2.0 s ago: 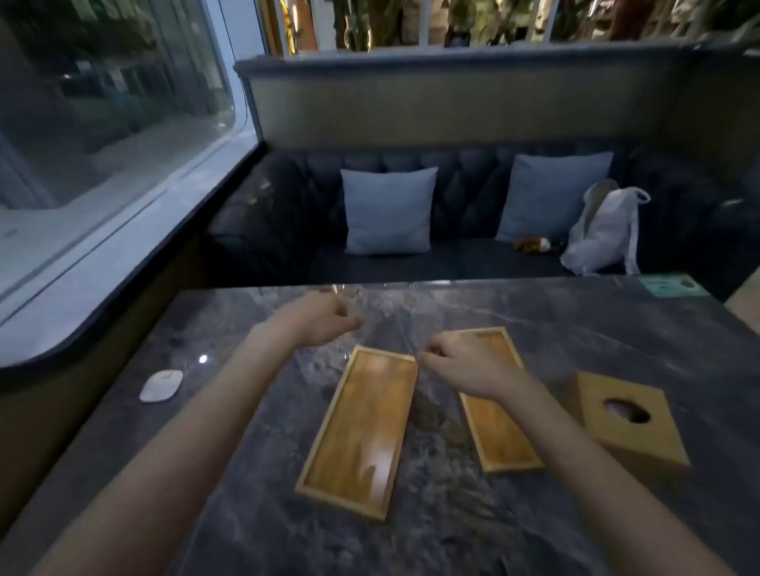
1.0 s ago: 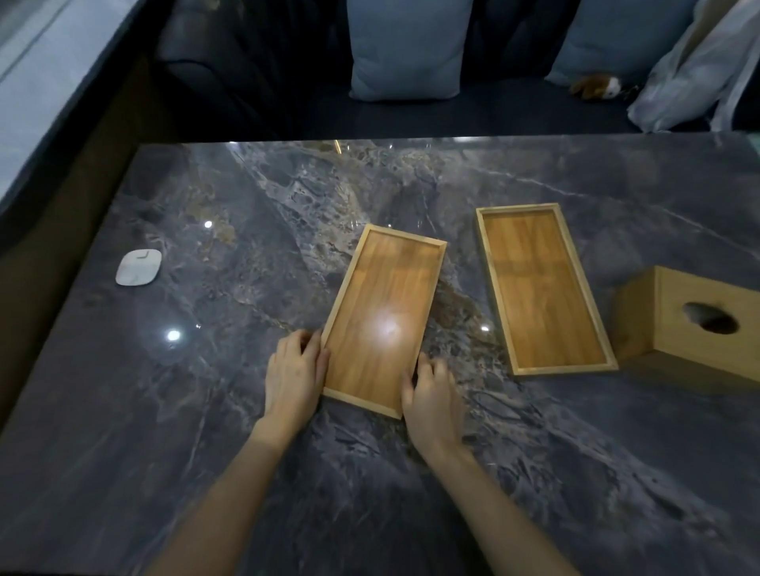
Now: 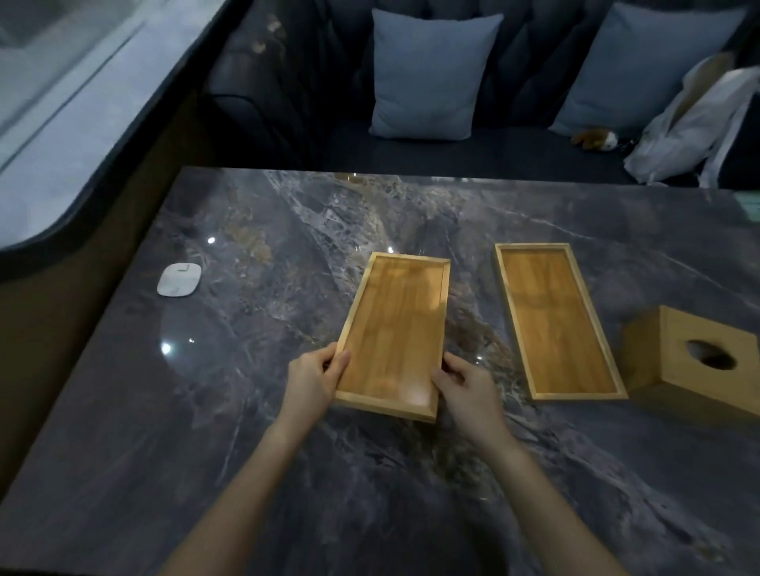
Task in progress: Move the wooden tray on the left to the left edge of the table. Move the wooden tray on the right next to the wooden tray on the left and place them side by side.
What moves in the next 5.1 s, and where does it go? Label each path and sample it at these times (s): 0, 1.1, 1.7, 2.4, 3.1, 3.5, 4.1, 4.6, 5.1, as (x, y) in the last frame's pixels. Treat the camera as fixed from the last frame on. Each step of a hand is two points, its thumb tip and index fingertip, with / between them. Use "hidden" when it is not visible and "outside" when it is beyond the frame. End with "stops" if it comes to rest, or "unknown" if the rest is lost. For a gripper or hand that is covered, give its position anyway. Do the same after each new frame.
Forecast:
rectangular wooden tray: (397, 333) (118, 321) (133, 327) stops
left hand: (344, 348)/(348, 351) (68, 356)/(73, 346) (80, 364)/(87, 355) (70, 368)/(75, 352) (69, 371)/(79, 367) (141, 317)/(141, 323) (441, 295)/(432, 298) (537, 343)/(516, 336) (525, 349)/(510, 336)
right hand: (434, 368)/(426, 350) (158, 356)/(161, 335) (162, 362)/(159, 342) (153, 370)/(158, 353) (153, 363)/(156, 365) (190, 342)/(205, 353) (540, 337)/(540, 341) (627, 396)/(627, 405) (614, 388)/(621, 402)

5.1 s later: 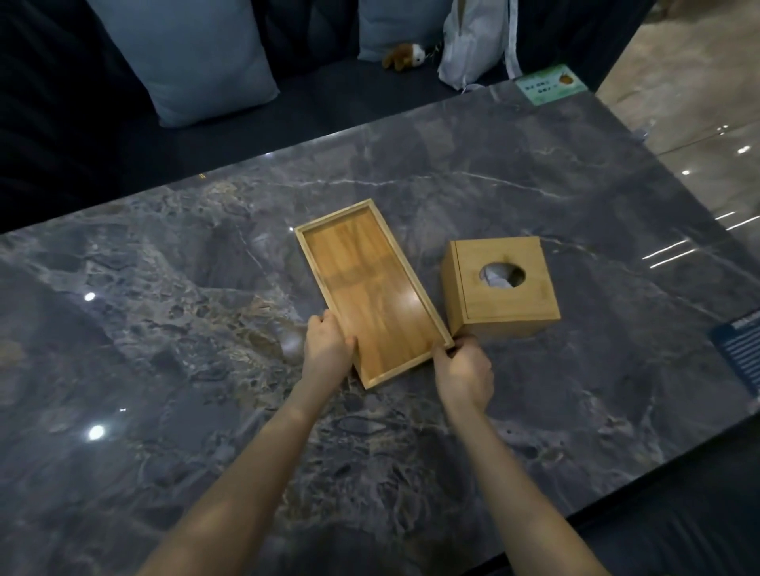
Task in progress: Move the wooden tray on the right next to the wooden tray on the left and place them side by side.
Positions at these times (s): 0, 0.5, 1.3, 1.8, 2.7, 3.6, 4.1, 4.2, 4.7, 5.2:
rectangular wooden tray: (372, 292) (373, 297) (227, 336) (67, 434) (22, 475) (22, 463) outside outside outside outside
left hand: (351, 337)/(335, 327) (343, 335)/(346, 319) (167, 418)/(139, 369) outside outside outside outside outside outside outside
right hand: (440, 340)/(454, 347) (438, 347)/(443, 346) (281, 360)/(266, 353) (111, 456)/(96, 443) (41, 497)/(37, 498) (39, 485)/(47, 472) (37, 492)/(44, 486) (39, 496)/(38, 488) (35, 508)/(35, 490) (40, 511)/(42, 503)

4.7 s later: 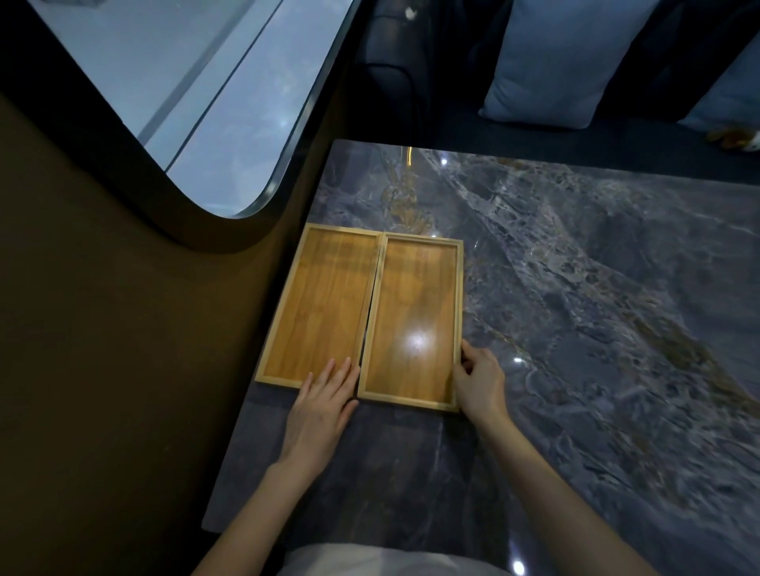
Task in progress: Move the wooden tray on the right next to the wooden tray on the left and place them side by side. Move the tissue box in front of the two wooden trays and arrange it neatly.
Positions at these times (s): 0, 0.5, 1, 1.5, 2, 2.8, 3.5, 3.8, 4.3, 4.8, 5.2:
wooden tissue box: outside outside outside outside outside outside outside outside outside (648, 299) (398, 363)
left hand: (354, 405)/(357, 368) (348, 412)/(356, 376) (343, 418)/(353, 380) (369, 381)/(356, 375) (617, 339)/(594, 338) outside outside outside outside (610, 235)/(593, 253) (351, 302)/(351, 282)
right hand: (459, 359)/(449, 345) (458, 363)/(449, 357) (457, 361)/(452, 351) (476, 373)/(472, 379) (743, 403)/(726, 411) outside outside outside outside (707, 346)/(709, 344) (442, 418)/(475, 406)

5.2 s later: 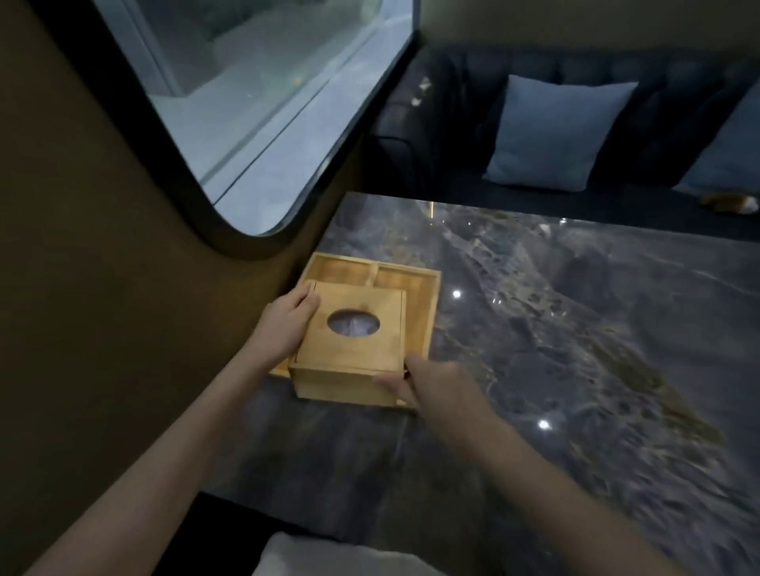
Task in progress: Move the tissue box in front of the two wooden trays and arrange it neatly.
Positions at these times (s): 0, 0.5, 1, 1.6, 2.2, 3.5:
wooden tissue box: (350, 338) (247, 406) (249, 419) (250, 418) (250, 420) (234, 405)
left hand: (318, 289)/(324, 280) (218, 357)/(228, 343) (221, 375)/(232, 360) (225, 377)/(229, 363) (187, 451)/(181, 449) (191, 436)/(204, 430)
right hand: (375, 376)/(408, 378) (257, 466)/(274, 449) (258, 490)/(296, 478) (254, 461)/(290, 455) (292, 376)/(289, 373) (269, 374)/(273, 378)

